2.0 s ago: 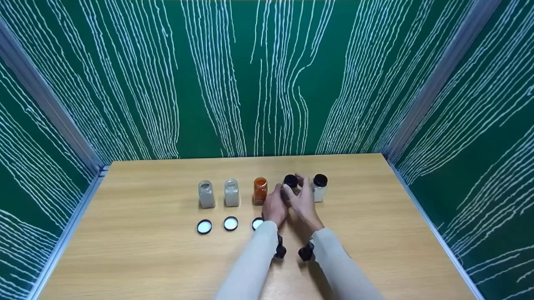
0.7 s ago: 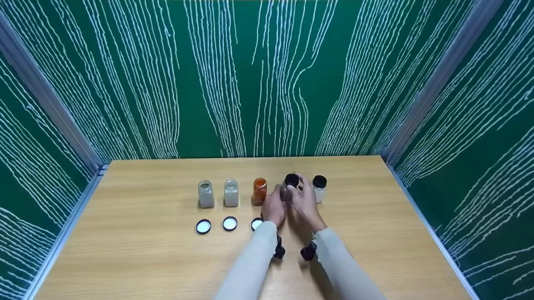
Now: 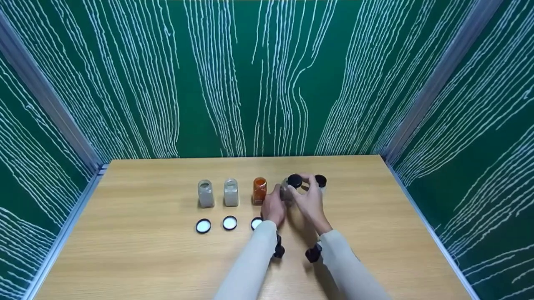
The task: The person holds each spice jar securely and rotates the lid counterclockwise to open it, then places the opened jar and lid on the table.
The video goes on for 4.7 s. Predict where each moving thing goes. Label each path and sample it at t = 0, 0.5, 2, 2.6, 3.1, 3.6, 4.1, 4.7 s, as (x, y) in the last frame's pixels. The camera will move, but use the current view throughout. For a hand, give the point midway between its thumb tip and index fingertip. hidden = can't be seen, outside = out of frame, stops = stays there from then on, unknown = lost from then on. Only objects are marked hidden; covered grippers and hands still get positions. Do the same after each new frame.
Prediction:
black jar lid with white lining: (295, 180) (295, 185) (299, 207) (297, 216) (295, 218) (289, 220) stops
right hand: (304, 179) (305, 184) (307, 205) (305, 214) (303, 218) (298, 220) stops

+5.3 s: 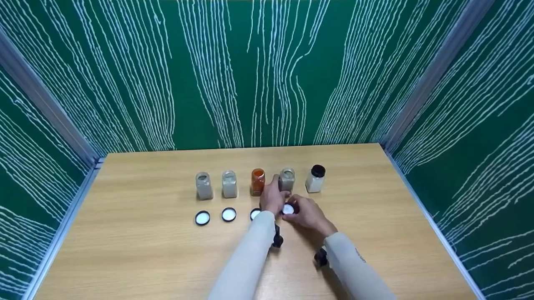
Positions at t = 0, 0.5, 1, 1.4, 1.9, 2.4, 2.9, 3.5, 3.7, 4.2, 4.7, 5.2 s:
left hand: (296, 183) (296, 182) (295, 182) (296, 182) (303, 180) (313, 186) (323, 185) (326, 179) (326, 179) (325, 180) stops
right hand: (296, 209) (301, 204) (307, 191) (315, 184) (329, 176) (336, 174) (338, 171) (339, 171) (339, 172) (337, 170) (332, 171) (326, 170)

